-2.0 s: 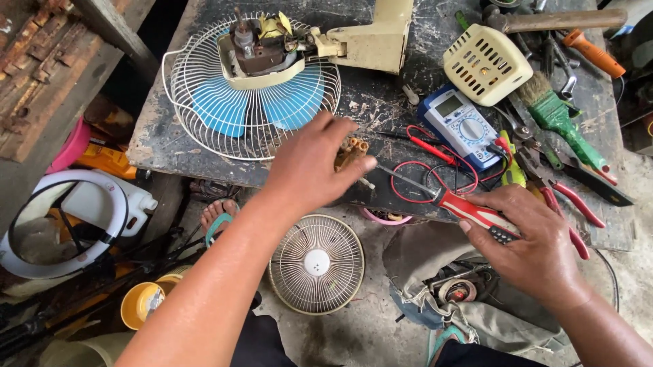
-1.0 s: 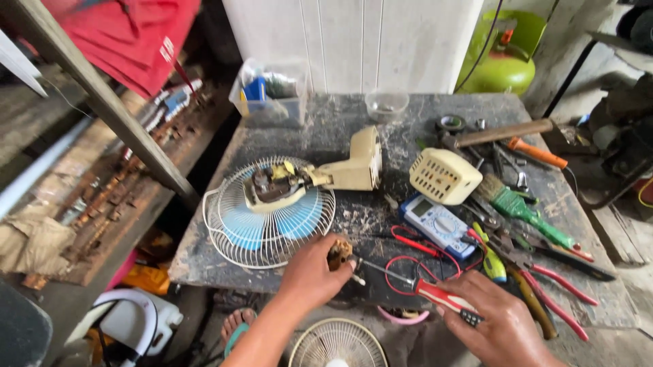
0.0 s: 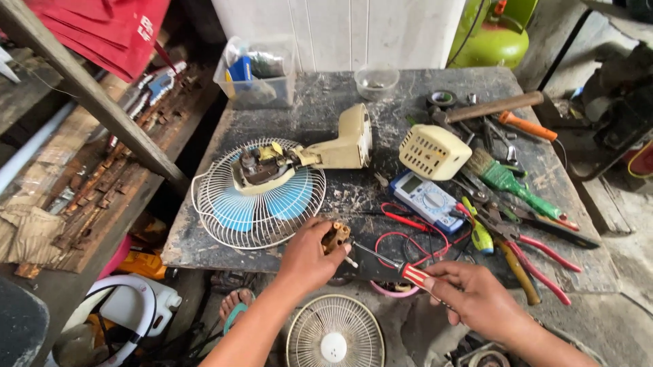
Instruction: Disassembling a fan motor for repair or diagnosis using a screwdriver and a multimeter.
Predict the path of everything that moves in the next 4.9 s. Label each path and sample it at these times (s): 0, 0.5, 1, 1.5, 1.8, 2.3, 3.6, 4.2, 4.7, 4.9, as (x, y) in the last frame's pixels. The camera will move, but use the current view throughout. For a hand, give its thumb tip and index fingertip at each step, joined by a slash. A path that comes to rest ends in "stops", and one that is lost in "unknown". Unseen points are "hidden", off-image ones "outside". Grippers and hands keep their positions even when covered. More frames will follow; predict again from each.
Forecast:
red and white screwdriver: (410, 272) (411, 269) (415, 250) (417, 254) (416, 259) (416, 259) (418, 244) (417, 232) (427, 239) (426, 239)
gear with white shaft: (349, 261) (350, 260) (353, 254) (354, 254) (354, 252) (354, 252) (355, 248) stops
left hand: (350, 248)/(331, 222) (350, 242)/(332, 230) (348, 261)/(331, 228) (347, 265)/(333, 231) (347, 264)/(333, 230) (348, 265)/(333, 230) (347, 259)/(332, 229) (341, 255)/(327, 224) (343, 261)/(329, 229) (343, 260)/(329, 229)
right hand: (427, 282)/(420, 282) (423, 288)/(430, 259) (455, 235)/(446, 247) (455, 255)/(443, 253) (439, 257)/(432, 255) (437, 265)/(432, 261) (429, 248)/(425, 238) (375, 232)/(375, 227) (355, 228)/(353, 227) (356, 229)/(352, 224)

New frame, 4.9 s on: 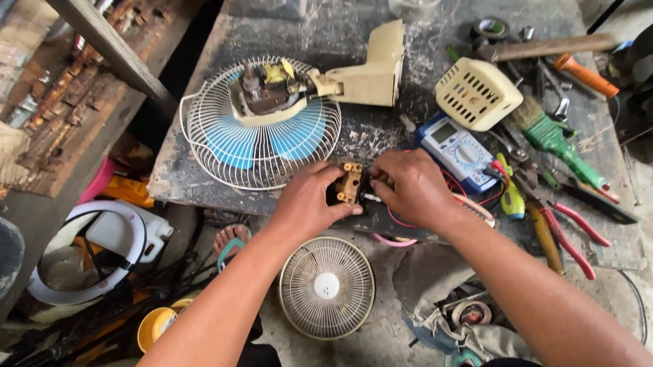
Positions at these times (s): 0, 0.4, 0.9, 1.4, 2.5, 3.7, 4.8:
red and white screwdriver: (457, 199) (461, 201) (467, 199) (432, 182) (442, 216) (464, 204) (459, 207)
tan plastic gearbox housing: (349, 183) (350, 184) (351, 182) (354, 183) (354, 179) (356, 175) (358, 174)
left hand: (358, 212)/(343, 176) (356, 212)/(342, 175) (358, 212)/(341, 175) (351, 208)/(344, 172) (355, 204)/(347, 170) (358, 198)/(347, 168) (362, 197)/(349, 167)
right hand: (375, 179)/(372, 173) (375, 179)/(374, 174) (386, 179)/(389, 170) (430, 192)/(432, 178) (407, 211)/(402, 212) (398, 201)/(402, 204) (394, 188)/(397, 192)

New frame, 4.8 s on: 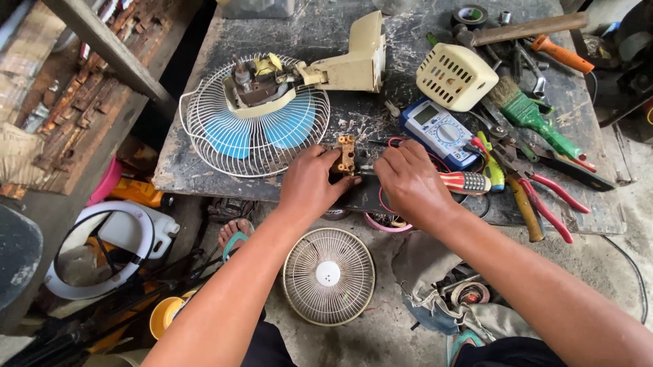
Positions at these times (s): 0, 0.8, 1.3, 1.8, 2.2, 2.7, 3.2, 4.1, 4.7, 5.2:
red and white screwdriver: (441, 179) (444, 171) (436, 180) (436, 182) (434, 183) (429, 184) (420, 188) (437, 181) (396, 159) (399, 144)
left hand: (350, 176)/(337, 149) (352, 176)/(337, 150) (350, 182)/(338, 156) (351, 180)/(339, 153) (352, 180)/(339, 153) (354, 180)/(339, 153) (358, 179)/(340, 161) (353, 179)/(340, 152) (347, 187)/(336, 157) (344, 191)/(336, 160)
right hand: (380, 166)/(383, 170) (396, 149)/(398, 148) (358, 175)/(365, 171) (365, 174)/(363, 164) (359, 176)/(370, 176) (359, 178)/(365, 173) (361, 173)/(360, 167) (363, 171)/(371, 173) (393, 143)/(392, 133) (411, 153)/(411, 147)

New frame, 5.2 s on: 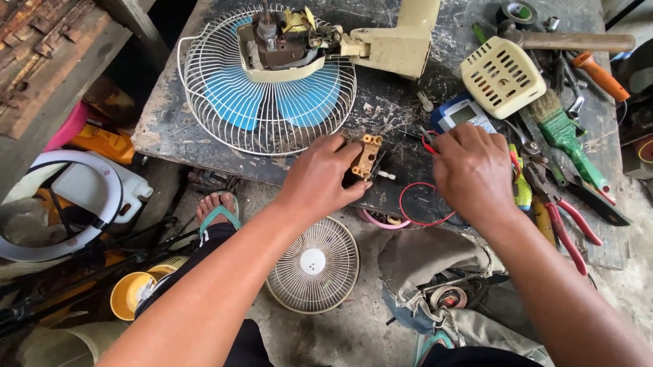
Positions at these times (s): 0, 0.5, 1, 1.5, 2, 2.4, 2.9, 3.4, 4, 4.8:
red and white screwdriver: (431, 144) (444, 157) (458, 171) (473, 186) stops
tan plastic gearbox housing: (366, 157) (365, 158) (364, 157) (361, 157) (365, 152) (366, 156) (361, 155) (369, 148) (365, 141) (369, 127)
gear with white shaft: (384, 174) (382, 176) (380, 175) (381, 174) (382, 171) (384, 177) (386, 173) (391, 167) (396, 153) (402, 148)
black gearbox cover: hidden hidden hidden (374, 162) (378, 160) (376, 162) (373, 162) (381, 156) (407, 150) (412, 144)
left hand: (362, 187)/(358, 151) (360, 185)/(357, 150) (360, 184)/(356, 148) (359, 184)/(355, 149) (361, 184)/(357, 149) (359, 187)/(362, 147) (354, 178)/(355, 146) (364, 175)/(362, 144) (357, 170)/(358, 134) (385, 162)/(391, 142)
right hand: (439, 156)/(440, 149) (428, 156)/(425, 156) (410, 151)/(400, 147) (399, 151)/(397, 152) (436, 103)/(426, 96) (383, 189)/(396, 137) (374, 183)/(386, 143) (385, 174)/(391, 137) (410, 164)/(415, 124) (410, 158)/(421, 116)

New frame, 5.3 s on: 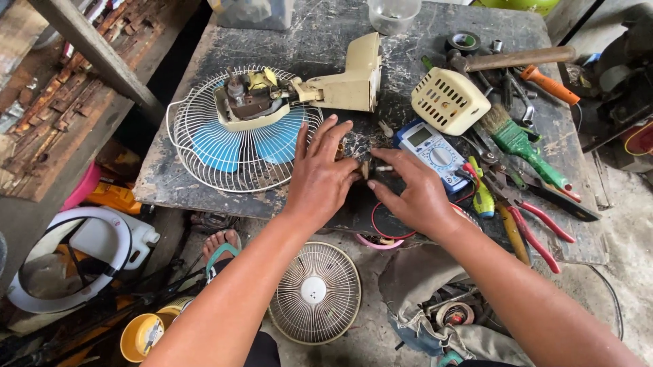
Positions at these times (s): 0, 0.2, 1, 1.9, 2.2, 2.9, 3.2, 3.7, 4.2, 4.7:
gear with white shaft: (367, 169) (367, 173) (360, 170) (324, 163) (224, 149) (113, 160) (131, 176) (242, 163) (332, 162) (352, 155)
black gearbox cover: (380, 171) (379, 172) (383, 170) (365, 166) stops
left hand: (356, 176)/(354, 172) (359, 179)/(354, 176) (352, 177)/(350, 174) (317, 176)/(312, 178) (217, 163)/(220, 162) (121, 123)/(123, 121) (136, 183)/(138, 177) (237, 175)/(236, 171) (323, 175)/(319, 164) (344, 167)/(341, 161)
right hand: (373, 181)/(373, 146) (367, 183)/(365, 152) (373, 178)/(369, 148) (368, 261)/(374, 258) (302, 267)/(301, 266) (261, 287)/(261, 287) (243, 270)/(243, 270) (277, 285)/(281, 286) (376, 145)/(381, 139) (378, 147)/(373, 143)

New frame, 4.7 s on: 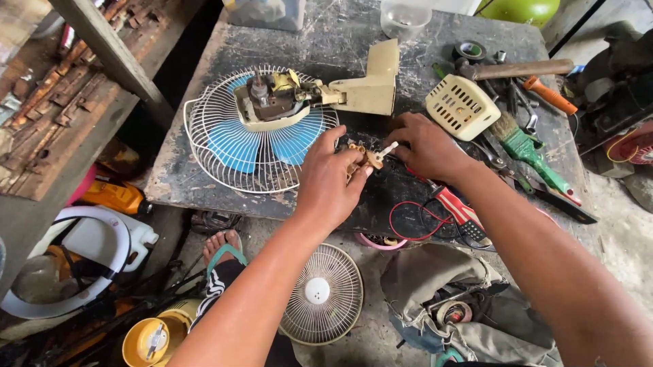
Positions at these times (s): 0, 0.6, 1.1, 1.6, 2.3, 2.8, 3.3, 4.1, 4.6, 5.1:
gear with white shaft: (374, 158) (394, 180) (402, 178) (389, 178) (380, 165) (379, 161) (389, 176) stops
left hand: (367, 170)/(363, 164) (383, 190)/(383, 181) (399, 193)/(389, 179) (385, 188)/(379, 178) (381, 174)/(370, 170) (382, 172)/(369, 167) (390, 184)/(380, 174) (388, 190)/(385, 168) (389, 192)/(389, 172) (388, 191)/(383, 169)
right hand: (393, 151)/(387, 146) (409, 187)/(405, 172) (416, 178)/(413, 166) (415, 169)/(416, 162) (393, 186)/(400, 183) (411, 155)/(411, 149) (408, 166)/(399, 153) (416, 177)/(411, 169) (406, 179)/(399, 178) (409, 177)/(410, 165)

